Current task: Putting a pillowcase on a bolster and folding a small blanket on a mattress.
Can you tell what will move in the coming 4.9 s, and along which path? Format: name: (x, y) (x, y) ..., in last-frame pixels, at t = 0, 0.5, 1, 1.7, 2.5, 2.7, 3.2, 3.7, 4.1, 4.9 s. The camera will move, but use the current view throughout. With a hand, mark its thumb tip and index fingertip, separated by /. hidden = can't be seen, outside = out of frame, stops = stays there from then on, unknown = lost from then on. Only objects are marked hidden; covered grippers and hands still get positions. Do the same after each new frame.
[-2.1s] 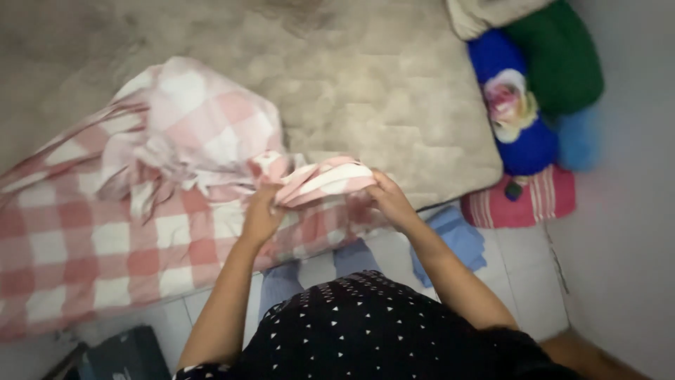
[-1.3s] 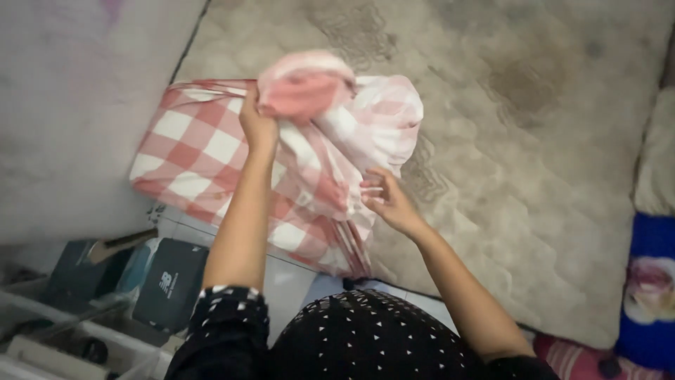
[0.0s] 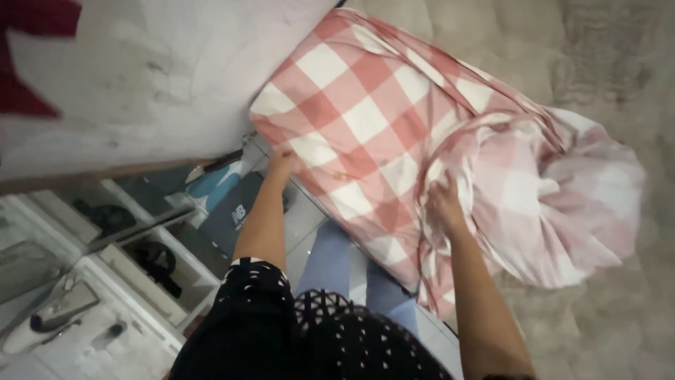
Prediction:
pink and white checkered bedsheet: (443, 164) (441, 161) (439, 176) (562, 210) (518, 198) (529, 196) (620, 192) (581, 182) (606, 217) outside
left hand: (295, 152)/(294, 152) (285, 133)/(285, 111) (287, 147)/(285, 150) (482, 261)/(484, 246) (484, 264)/(522, 248) (482, 268)/(517, 244) (560, 188)/(562, 168) (529, 178)/(535, 152) (568, 260)/(575, 255) outside
right hand: (427, 193)/(441, 173) (438, 202)/(444, 194) (411, 208)/(416, 201) (565, 253)/(587, 243) (423, 311)/(447, 310) (426, 302)/(425, 303) outside (559, 249)/(596, 249) (554, 287)/(595, 291) outside

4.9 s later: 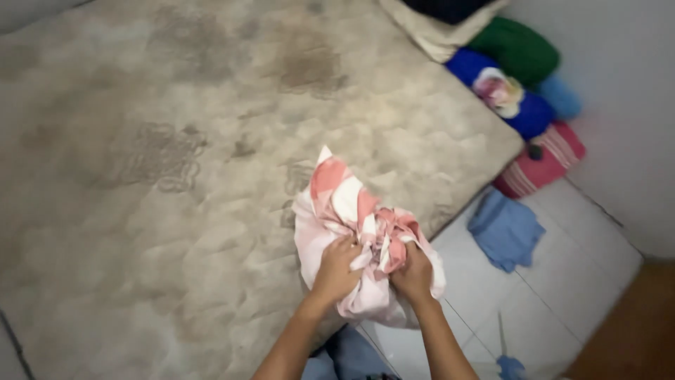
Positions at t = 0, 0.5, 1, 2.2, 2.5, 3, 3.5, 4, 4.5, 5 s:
pink and white checkered bedsheet: (364, 237) (440, 224) (495, 228) (498, 220) (537, 210) stops
left hand: (362, 269)/(363, 247) (487, 257)/(498, 234) (564, 225)/(578, 205) (538, 209)/(546, 185) (551, 193)/(550, 170) (577, 181)/(585, 146) (658, 203)/(674, 163) outside outside outside
right hand: (389, 261)/(400, 239) (508, 251)/(542, 237) (588, 229)/(624, 219) (574, 219)/(591, 209) (577, 208)/(603, 192) (606, 184)/(648, 176) outside outside outside outside

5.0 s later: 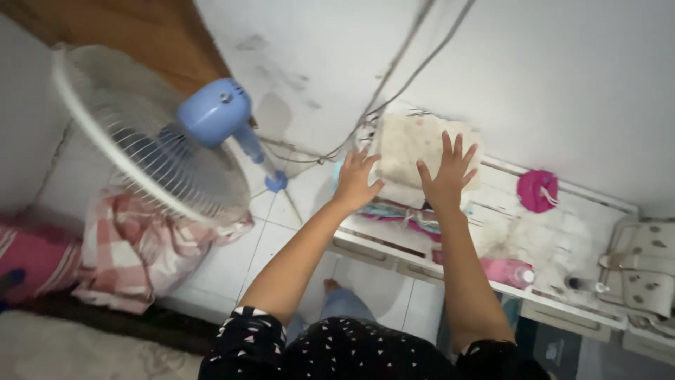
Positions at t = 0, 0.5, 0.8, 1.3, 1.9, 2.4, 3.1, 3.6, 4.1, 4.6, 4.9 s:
small cream patterned blanket: (422, 151) (407, 155) (411, 158) (329, 238) (192, 332) outside outside outside outside outside outside
left hand: (382, 182)/(379, 156) (376, 168)/(362, 161) (380, 152)/(377, 148) (320, 217)/(327, 205) (97, 372)/(74, 357) outside outside outside outside outside outside
right hand: (417, 164)/(446, 134) (425, 181)/(447, 164) (440, 185)/(449, 169) (383, 220)/(393, 178) (190, 309)/(183, 286) (20, 376)/outside outside outside outside outside outside

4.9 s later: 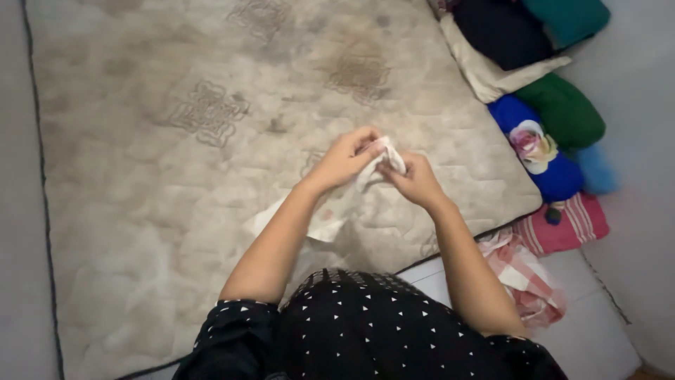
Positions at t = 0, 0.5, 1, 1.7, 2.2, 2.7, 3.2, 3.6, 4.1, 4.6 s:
small cream patterned blanket: (343, 195) (410, 132) (390, 149) (354, 152) (384, 121) (361, 160) (352, 126) (333, 134) (322, 103) (327, 52)
left hand: (382, 151)/(385, 145) (328, 167)/(328, 162) (301, 137)/(297, 120) (366, 148)/(347, 124) (258, 179)/(267, 171) (300, 152)/(292, 142) (256, 102)/(255, 98) (126, 86)/(117, 82) unknown
right hand: (383, 172)/(385, 151) (451, 99)/(449, 91) (478, 111)/(467, 108) (393, 135)/(383, 141) (487, 86)/(468, 80) (423, 97)/(413, 96) (472, 93)/(461, 94) (530, 84)/(525, 98) (520, 52)/(525, 51) (539, 50)/(543, 34)

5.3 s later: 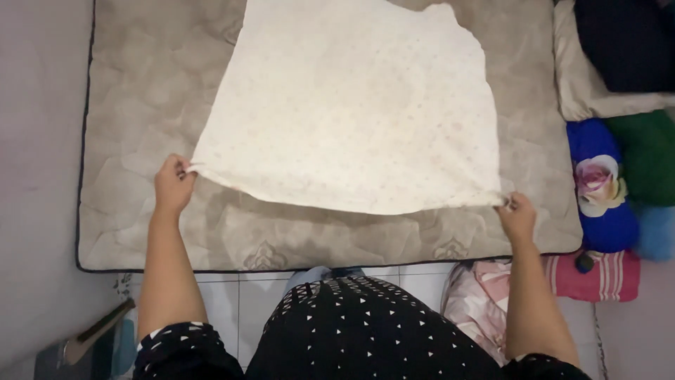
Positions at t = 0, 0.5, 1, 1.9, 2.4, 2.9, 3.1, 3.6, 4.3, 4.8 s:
small cream patterned blanket: (353, 111) (313, 160) (304, 164) (320, 92) (319, 110) (306, 88) (294, 84) (277, 108) (257, 69) (200, 39)
left hand: (193, 169)/(187, 166) (185, 253)/(180, 250) (179, 263)/(175, 255) (215, 98)/(200, 95) (215, 149)/(210, 152) (114, 80)/(104, 79) (43, 57)/(47, 59) outside outside outside
right hand: (495, 205)/(504, 199) (445, 260)/(450, 254) (445, 243)/(442, 240) (425, 98)/(445, 90) (436, 145)/(437, 148) (492, 79)/(502, 70) (505, 52)/(509, 43) (489, 40)/(486, 32) outside outside

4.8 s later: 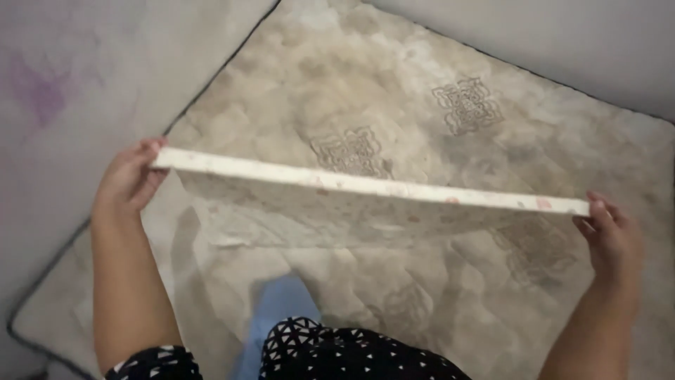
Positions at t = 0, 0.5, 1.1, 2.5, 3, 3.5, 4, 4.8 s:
small cream patterned blanket: (364, 203) (341, 178) (390, 145) (363, 139) (368, 136) stops
left hand: (154, 146)/(163, 142) (152, 72)/(162, 75) (186, 50)/(192, 49) (258, 133)/(251, 129) (365, 183)/(347, 168) (372, 138)/(361, 124) (367, 149)/(359, 131) (368, 155)/(358, 138)
right hand: (597, 203)/(591, 196) (533, 230)/(532, 228) (616, 190)/(615, 185) (470, 230)/(464, 227) (385, 168)/(391, 154) (384, 168)/(391, 156) (394, 84)/(402, 76) (411, 140)/(424, 130)

